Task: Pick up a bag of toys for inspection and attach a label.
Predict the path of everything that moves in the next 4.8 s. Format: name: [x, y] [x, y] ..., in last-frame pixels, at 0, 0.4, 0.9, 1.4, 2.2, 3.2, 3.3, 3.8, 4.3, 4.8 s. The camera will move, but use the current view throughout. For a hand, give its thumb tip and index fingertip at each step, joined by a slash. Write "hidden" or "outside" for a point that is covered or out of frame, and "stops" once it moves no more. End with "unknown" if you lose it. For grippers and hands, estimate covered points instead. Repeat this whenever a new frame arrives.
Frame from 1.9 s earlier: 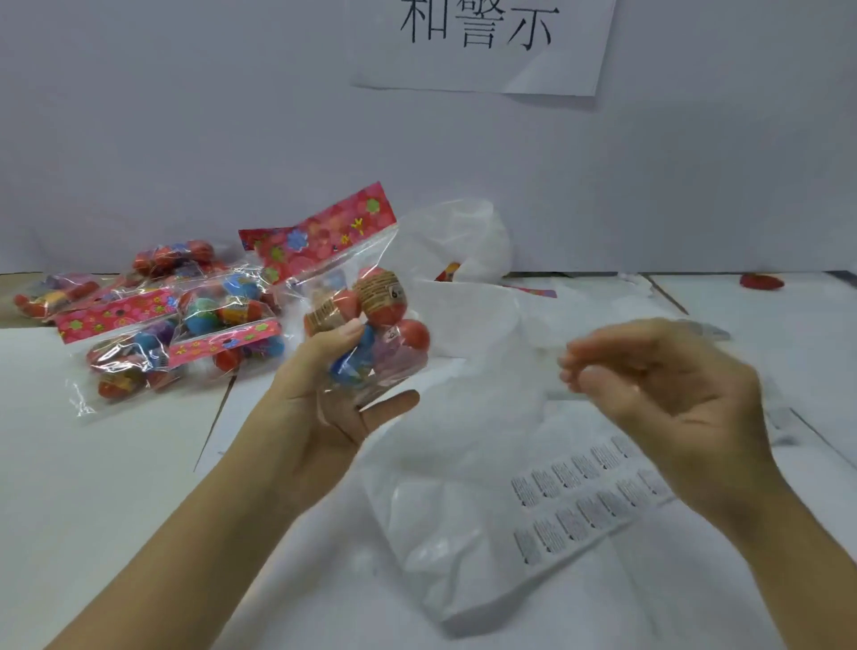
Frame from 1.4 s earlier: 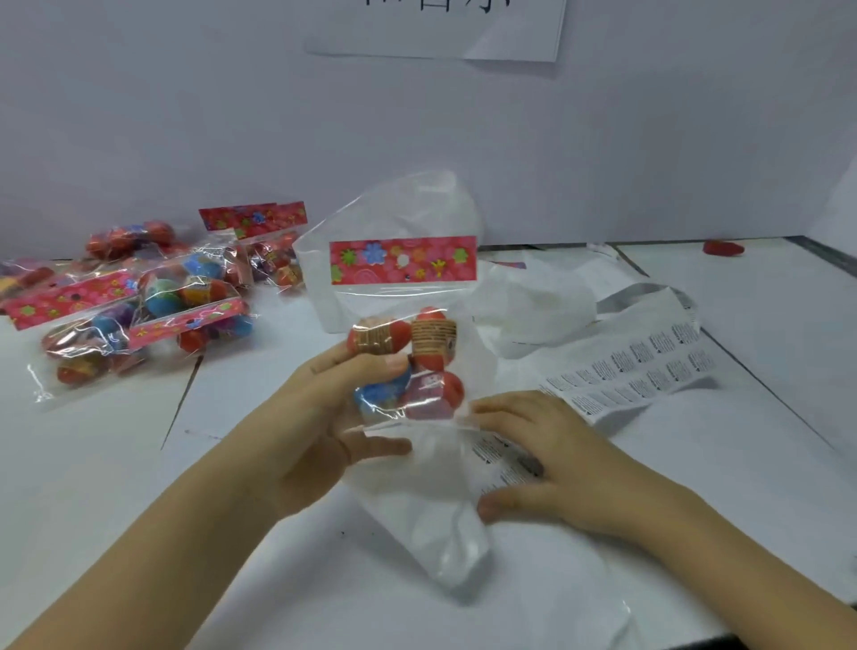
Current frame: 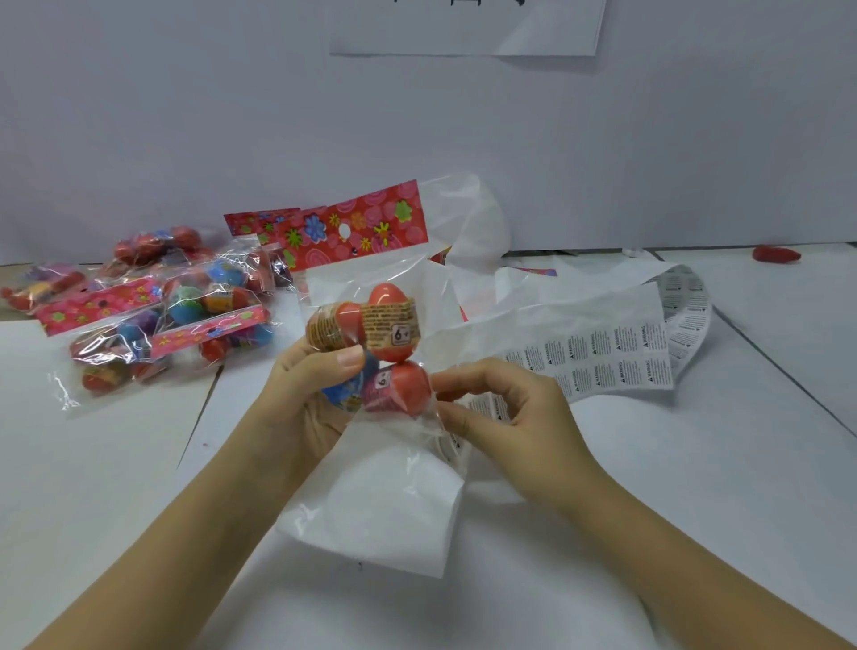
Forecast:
toy egg bag with red, orange and blue eggs: [370, 316] [367, 316] [343, 306] [328, 291] [312, 228] [276, 261] [273, 262] [259, 264] [252, 266] [248, 264]
white backing strip of warning labels: [489, 382] [489, 382] [491, 393] [495, 376] [515, 386] stops
small white warning label: hidden hidden [435, 411] [461, 311] [466, 171] [390, 250] [366, 276] [352, 297] stops
left hand: [367, 397]/[399, 328] [366, 392]/[397, 328] [364, 361]/[379, 323] [344, 328]/[345, 296] [350, 305]/[326, 254] [320, 318]/[283, 264] [323, 320]/[289, 268] [329, 324]/[292, 263] [325, 323]/[287, 266] [329, 328]/[277, 267]
right hand: [433, 418]/[425, 389] [430, 425]/[434, 398] [425, 409]/[445, 402] [452, 418]/[460, 320] [342, 304]/[459, 179] [413, 286]/[406, 257] [394, 301]/[379, 280] [373, 314]/[355, 290] [369, 318]/[354, 294] [370, 306]/[372, 300]

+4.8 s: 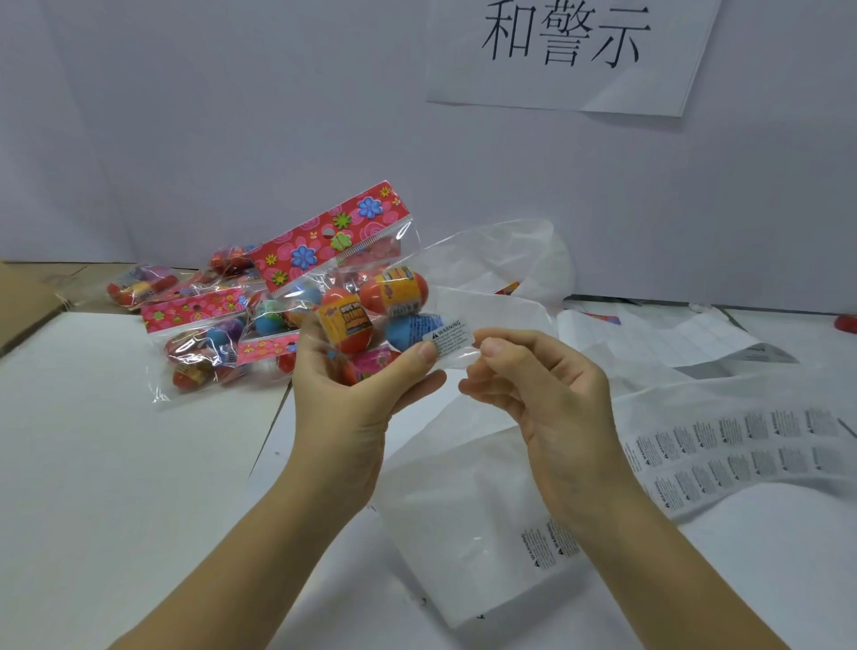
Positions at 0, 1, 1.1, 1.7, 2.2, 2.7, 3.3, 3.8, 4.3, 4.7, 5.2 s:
toy egg bag with red, orange and blue eggs: [362, 292] [375, 291] [378, 294] [387, 298] [387, 295] [392, 297] [411, 306] [426, 314] [437, 320] [438, 330] [420, 322]
small white warning label: [449, 338] [461, 350] [467, 356] [469, 355] [469, 359] [472, 359] [483, 374] [487, 391] [496, 396] [498, 384] [480, 374]
left hand: [433, 361]/[377, 295] [450, 374]/[385, 296] [452, 372]/[390, 298] [464, 376]/[406, 298] [460, 379]/[398, 299] [472, 385]/[405, 302] [473, 398]/[423, 306] [478, 403]/[435, 318] [486, 412]/[443, 325] [477, 406]/[442, 325] [469, 388]/[431, 326]
right hand: [468, 343]/[472, 338] [478, 348]/[498, 338] [494, 344]/[504, 317] [457, 346]/[471, 342] [487, 349]/[472, 327] [493, 314]/[468, 322] [495, 331]/[475, 339] [493, 353]/[478, 346] [505, 356]/[502, 367] [504, 342]/[502, 362] [473, 353]/[482, 377]

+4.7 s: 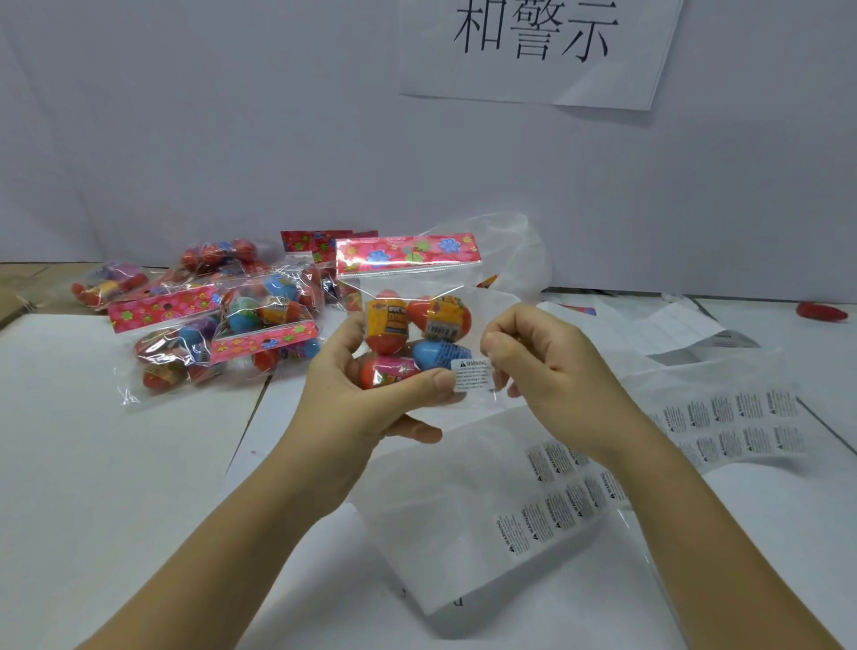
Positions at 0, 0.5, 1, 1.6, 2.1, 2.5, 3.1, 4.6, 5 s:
toy egg bag with red, orange and blue eggs: [412, 322] [394, 314] [388, 308] [414, 324] [419, 329] [447, 348] [416, 331] hidden hidden
small white warning label: [471, 374] [454, 364] [444, 366] [459, 381] [462, 396] [485, 410] hidden hidden hidden
left hand: [450, 395]/[416, 317] [442, 378]/[406, 318] [453, 383]/[397, 308] [410, 330]/[408, 305] [425, 344]/[415, 299] [456, 378]/[424, 304] [469, 385]/[407, 283] unknown
right hand: [478, 333]/[477, 352] [446, 343]/[458, 368] [493, 342]/[499, 373] [463, 344]/[457, 390] [465, 340]/[455, 315] [472, 327]/[456, 319] [421, 350]/[441, 309] unknown

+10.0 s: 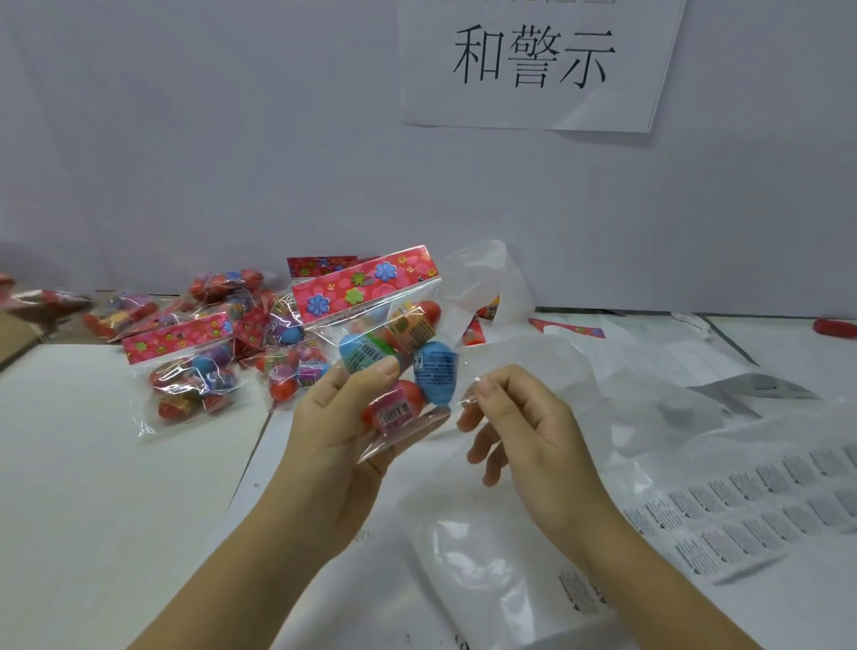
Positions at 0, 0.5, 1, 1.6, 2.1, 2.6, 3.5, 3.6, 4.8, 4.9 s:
toy egg bag with green-wrapped blue egg: [388, 348] [378, 346] [407, 355] [408, 352] [433, 372] [480, 405] [456, 382] [424, 366] [413, 358] [414, 362]
white backing strip of warning labels: [640, 509] [640, 509] [640, 509] [640, 509] [640, 509] [646, 535] [559, 487] [533, 378] [534, 355] [536, 366]
small white warning label: hidden hidden hidden hidden hidden hidden [512, 469] [491, 426] hidden hidden
left hand: [400, 378]/[397, 342] [392, 372]/[385, 336] [376, 354]/[410, 343] [369, 343]/[403, 338] [403, 375]/[429, 359] [441, 402]/[402, 359] [503, 461]/[513, 442] [471, 428]/[486, 425] [456, 410]/[479, 408] [460, 416]/[474, 415]
right hand: [477, 381]/[461, 408] [481, 383]/[464, 411] [472, 386]/[456, 381] [476, 390]/[459, 381] [559, 313]/[556, 308] [596, 594]/[558, 491] [538, 362]/[509, 345] [528, 382]/[531, 374] [541, 375]/[545, 414] [610, 352]/[592, 392]

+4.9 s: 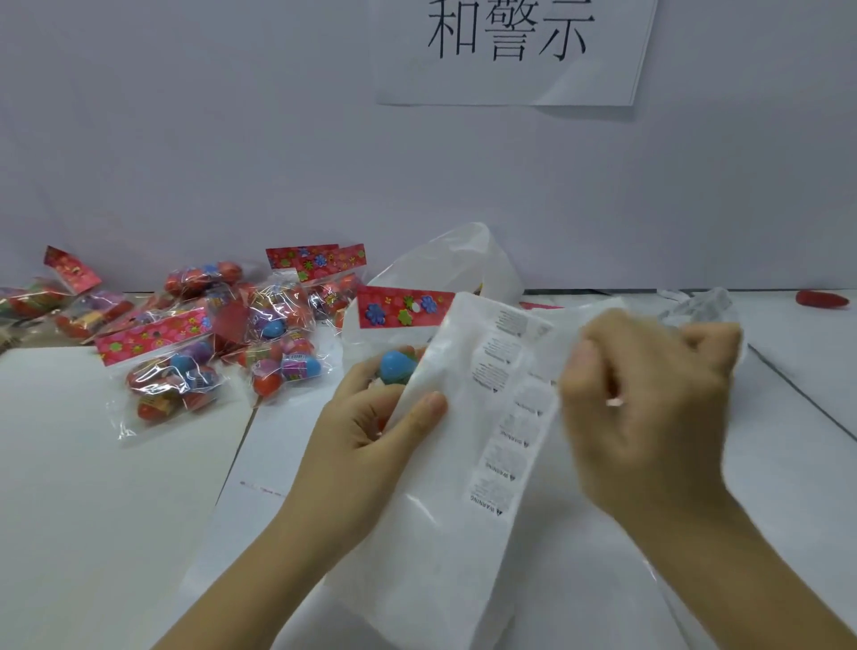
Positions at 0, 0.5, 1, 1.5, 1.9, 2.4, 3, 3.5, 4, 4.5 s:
toy egg bag with green-wrapped blue egg: [395, 351] [355, 334] [422, 347] [399, 350] [420, 338] [417, 346] [382, 334] [374, 333] [373, 339] [376, 340]
white backing strip of warning labels: [516, 351] [648, 474] stops
small white warning label: hidden hidden hidden [485, 348] [561, 272] [513, 298] [571, 269] [456, 389] stops
left hand: [444, 404]/[459, 403] [427, 405]/[414, 360] [453, 419]/[454, 402] [449, 411]/[451, 374] [471, 411]/[401, 287] [445, 387]/[448, 340] [444, 409]/[413, 343] [459, 413]/[388, 329] [449, 419]/[403, 348] [451, 421]/[398, 341]
right hand: [593, 334]/[576, 375] [512, 375]/[518, 379] [480, 374]/[485, 356] [487, 356]/[493, 363] [462, 389]/[542, 279] [417, 449]/[498, 290] [470, 380]/[556, 286] [463, 385]/[462, 403] [464, 390]/[460, 399] [462, 370]/[469, 390]

